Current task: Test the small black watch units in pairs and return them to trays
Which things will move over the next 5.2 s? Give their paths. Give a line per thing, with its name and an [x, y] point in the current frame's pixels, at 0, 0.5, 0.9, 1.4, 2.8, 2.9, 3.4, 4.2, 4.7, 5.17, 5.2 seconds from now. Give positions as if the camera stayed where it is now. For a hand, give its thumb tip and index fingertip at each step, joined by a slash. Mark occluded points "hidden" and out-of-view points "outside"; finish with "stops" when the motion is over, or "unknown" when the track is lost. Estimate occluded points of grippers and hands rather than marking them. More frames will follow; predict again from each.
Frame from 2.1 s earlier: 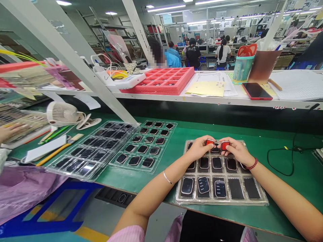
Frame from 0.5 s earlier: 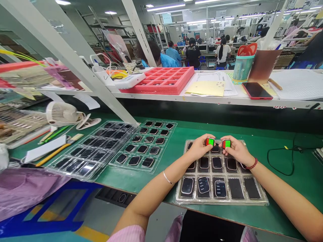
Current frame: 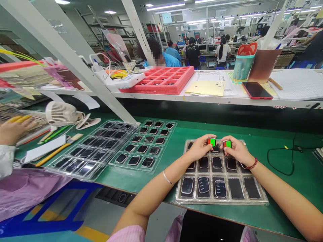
small black smartwatch unit: [212, 143] [212, 143] [212, 143] [212, 142] [204, 132] [204, 132] [212, 141] [213, 144] stops
small black smartwatch unit: [228, 144] [229, 145] [229, 146] [228, 145] [234, 134] [234, 134] [227, 144] stops
left hand: [213, 147]/[216, 138] [214, 143]/[217, 139] [214, 143]/[217, 139] [214, 149]/[218, 138] [199, 128]/[212, 134] [199, 128]/[212, 133] [215, 147]/[215, 136] [216, 148]/[218, 141] stops
right hand: [223, 149]/[222, 142] [225, 145]/[223, 145] [226, 144]/[224, 145] [225, 147]/[222, 142] [237, 132]/[226, 136] [237, 132]/[227, 136] [223, 150]/[222, 139] [224, 150]/[223, 145] stops

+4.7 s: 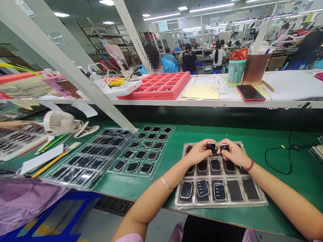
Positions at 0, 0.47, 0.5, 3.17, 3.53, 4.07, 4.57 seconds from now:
small black smartwatch unit: [211, 147] [211, 147] [211, 147] [198, 152] [206, 160] [165, 235] [200, 172]
small black smartwatch unit: [225, 148] [225, 148] [225, 148] outside [228, 159] [248, 167] [274, 176]
left hand: [213, 153]/[216, 144] [212, 152]/[216, 143] [212, 152]/[216, 143] [202, 157]/[204, 147] [210, 168]/[212, 152] outside/[180, 218] [188, 209]/[206, 166]

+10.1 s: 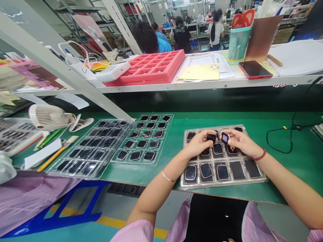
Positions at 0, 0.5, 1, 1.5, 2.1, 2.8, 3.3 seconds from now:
small black smartwatch unit: [211, 138] [211, 138] [210, 137] [236, 156] [237, 168] stops
small black smartwatch unit: [225, 138] [226, 136] [229, 134] [236, 126] [235, 131] [231, 133] [232, 131]
left hand: [213, 143]/[216, 134] [213, 142]/[217, 134] [213, 143]/[216, 132] [240, 169]/[242, 151] [207, 134]/[206, 133] [198, 132]/[199, 131] [198, 132]/[199, 131]
right hand: [227, 142]/[221, 133] [228, 138]/[222, 131] [231, 137]/[224, 129] [238, 129]/[233, 123] [239, 133]/[231, 127] [234, 135]/[228, 128] [234, 133]/[227, 126]

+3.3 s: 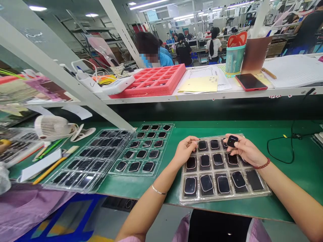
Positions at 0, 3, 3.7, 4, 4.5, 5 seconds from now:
clear plastic tray of watches: [221, 167] [143, 149] stops
small black smartwatch unit: hidden [190, 151] [196, 141] [197, 140] [202, 145] [204, 146]
small black smartwatch unit: hidden [204, 149] [205, 145] [210, 147] [216, 145] [215, 145]
left hand: [198, 142]/[199, 141] [143, 168]/[144, 157] [199, 144]/[200, 140] [199, 141]/[202, 134] [201, 145]/[207, 140] [205, 149]/[209, 140]
right hand: [233, 143]/[227, 136] [255, 184]/[248, 169] [203, 150]/[203, 145] [208, 146]/[211, 146] [218, 145]/[213, 138] [217, 145]/[213, 139]

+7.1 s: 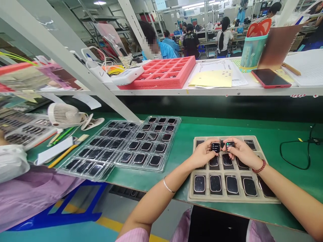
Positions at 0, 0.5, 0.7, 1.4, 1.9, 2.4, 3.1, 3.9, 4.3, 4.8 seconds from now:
left hand: [217, 155]/[221, 142] [213, 152]/[217, 139] [214, 152]/[218, 139] [216, 153]/[219, 140] [216, 153]/[220, 141] [218, 145]/[219, 143] [220, 149]/[219, 140] [216, 149]/[219, 146] [216, 149]/[219, 145] [212, 144]/[218, 141]

